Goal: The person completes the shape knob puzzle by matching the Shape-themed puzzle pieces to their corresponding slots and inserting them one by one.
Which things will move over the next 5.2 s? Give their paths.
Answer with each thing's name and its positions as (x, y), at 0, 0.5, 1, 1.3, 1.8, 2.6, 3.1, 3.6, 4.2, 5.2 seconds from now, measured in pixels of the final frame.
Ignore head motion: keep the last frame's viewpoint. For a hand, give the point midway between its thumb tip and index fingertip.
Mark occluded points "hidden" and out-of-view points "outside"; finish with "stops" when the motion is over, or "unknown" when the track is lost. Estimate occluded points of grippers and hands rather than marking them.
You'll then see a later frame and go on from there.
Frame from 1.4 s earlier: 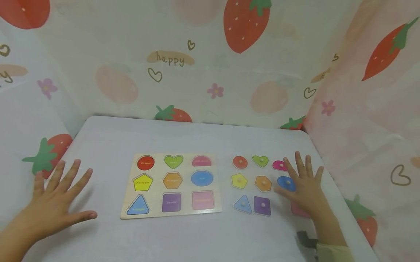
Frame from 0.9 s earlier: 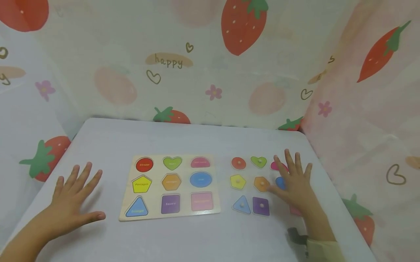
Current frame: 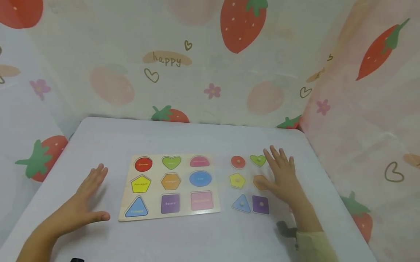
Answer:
red circle puzzle piece: (238, 162) (238, 162) (238, 162) (238, 162) (238, 162) (238, 161) (238, 162) (237, 159) (223, 152) (189, 152)
left hand: (116, 188) (121, 193) (127, 198) (129, 199) stops
right hand: (255, 162) (249, 158) (244, 154) (241, 152) (239, 153) (233, 159) (232, 160) (232, 156) (219, 150) (187, 149)

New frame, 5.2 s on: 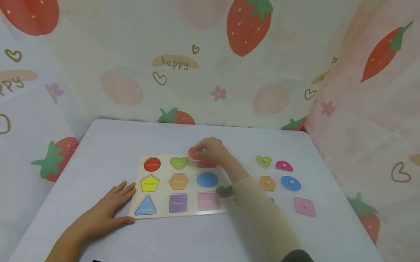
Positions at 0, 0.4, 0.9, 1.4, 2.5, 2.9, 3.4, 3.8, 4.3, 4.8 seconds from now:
red circle puzzle piece: (196, 153) (181, 155) (167, 158) (157, 164) (151, 164) stops
right hand: (194, 151) (181, 153) (167, 156) (159, 160) (153, 161) (152, 161) (154, 159) (161, 157) (172, 155) (187, 158)

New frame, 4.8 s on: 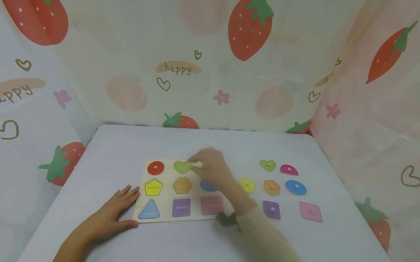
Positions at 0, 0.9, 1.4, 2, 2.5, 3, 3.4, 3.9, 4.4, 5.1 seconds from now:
right hand: (190, 162) (212, 159) (239, 146) (261, 147) (263, 154) (262, 159) (262, 161) (262, 161) (262, 160) (263, 154)

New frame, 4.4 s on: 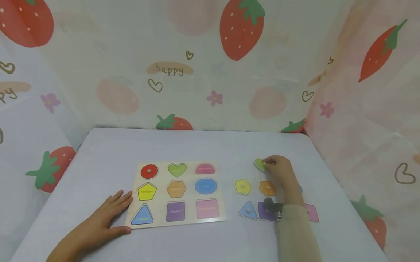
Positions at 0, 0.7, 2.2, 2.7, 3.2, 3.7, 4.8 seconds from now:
green heart puzzle piece: (262, 164) (263, 157) (219, 152) (200, 154) (185, 157) (176, 162) (175, 168)
right hand: (258, 160) (259, 155) (217, 150) (201, 152) (187, 156) (180, 161) (177, 167)

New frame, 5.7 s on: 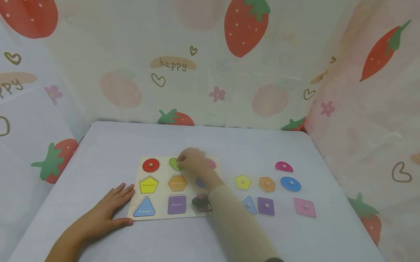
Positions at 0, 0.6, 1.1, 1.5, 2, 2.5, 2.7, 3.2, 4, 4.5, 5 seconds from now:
right hand: (178, 161) (178, 161) (178, 161) (183, 157) (202, 158) (217, 156) (227, 152) (262, 143) (277, 159) (275, 163) (276, 163)

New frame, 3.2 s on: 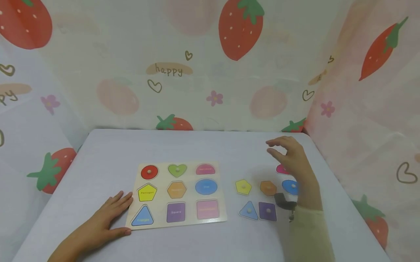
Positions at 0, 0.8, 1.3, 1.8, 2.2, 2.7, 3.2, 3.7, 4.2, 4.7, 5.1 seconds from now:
magenta semicircle puzzle piece: (283, 170) (283, 170) (284, 170) (284, 170) (283, 164) (282, 158) (276, 150) (256, 148) (229, 152) (212, 155) (210, 159)
right hand: (261, 146) (278, 162) (276, 166) (277, 166) (277, 162) (276, 156) (271, 149) (252, 148) (227, 151) (210, 153) (208, 157)

